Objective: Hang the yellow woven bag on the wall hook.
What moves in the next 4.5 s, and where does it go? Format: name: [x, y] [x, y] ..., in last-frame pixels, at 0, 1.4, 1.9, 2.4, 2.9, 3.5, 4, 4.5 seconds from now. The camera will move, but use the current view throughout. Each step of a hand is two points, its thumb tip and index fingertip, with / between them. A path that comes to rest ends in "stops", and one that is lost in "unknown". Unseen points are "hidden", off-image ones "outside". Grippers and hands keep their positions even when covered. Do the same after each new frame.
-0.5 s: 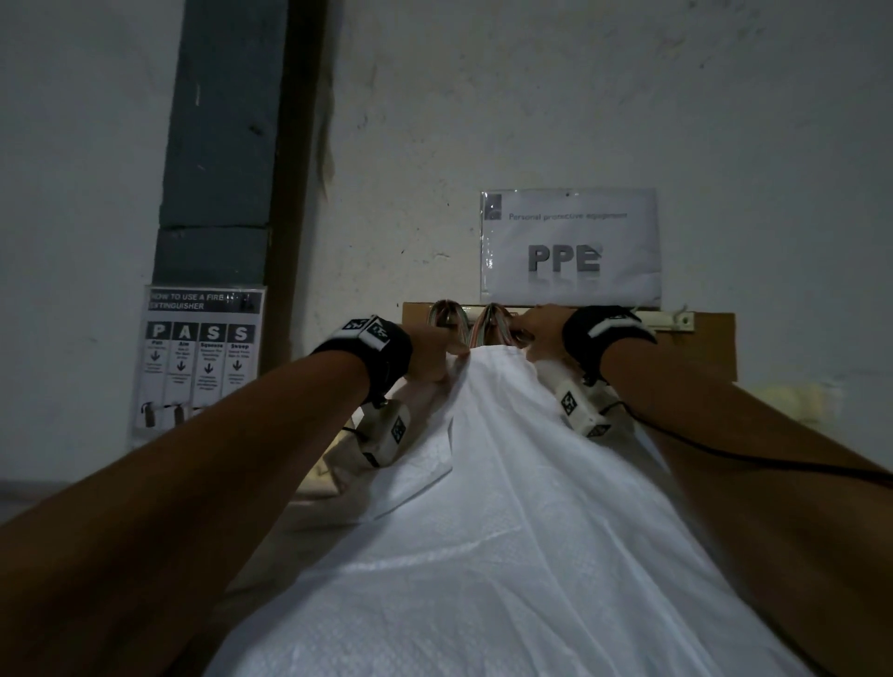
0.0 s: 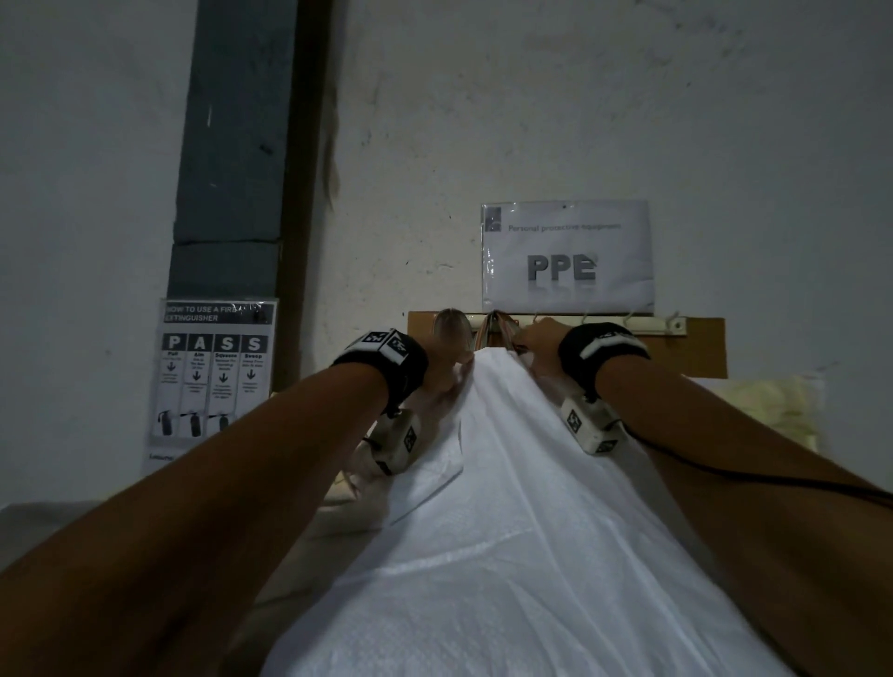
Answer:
white woven bag with striped handles: [509, 530] [509, 536] [502, 521] [523, 517] [599, 527] [609, 508] [594, 505] [604, 519]
left hand: [448, 378]/[461, 362] [436, 356]/[444, 362] [450, 363]/[447, 365] [486, 324]/[470, 337] [561, 324]/[553, 339] [570, 316]/[561, 330] [561, 336]/[547, 344] [572, 348]/[567, 318]
right hand: [522, 354]/[522, 343] [532, 327]/[538, 336] [512, 328]/[527, 341] [527, 308]/[524, 303] [620, 301]/[617, 306] [618, 304]/[628, 289] [603, 322]/[598, 316] [605, 330]/[602, 312]

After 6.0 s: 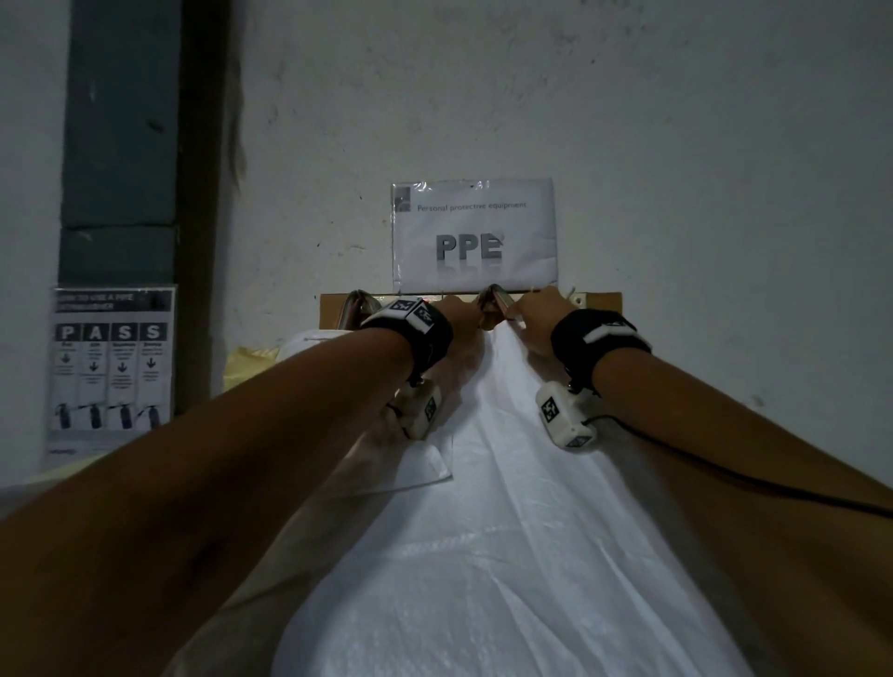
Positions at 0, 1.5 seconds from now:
white woven bag with striped handles: [495, 510] outside
left hand: [467, 335]/[464, 322] [419, 336]/[423, 332]
right hand: [522, 317]/[522, 316] [452, 429]/[463, 406]

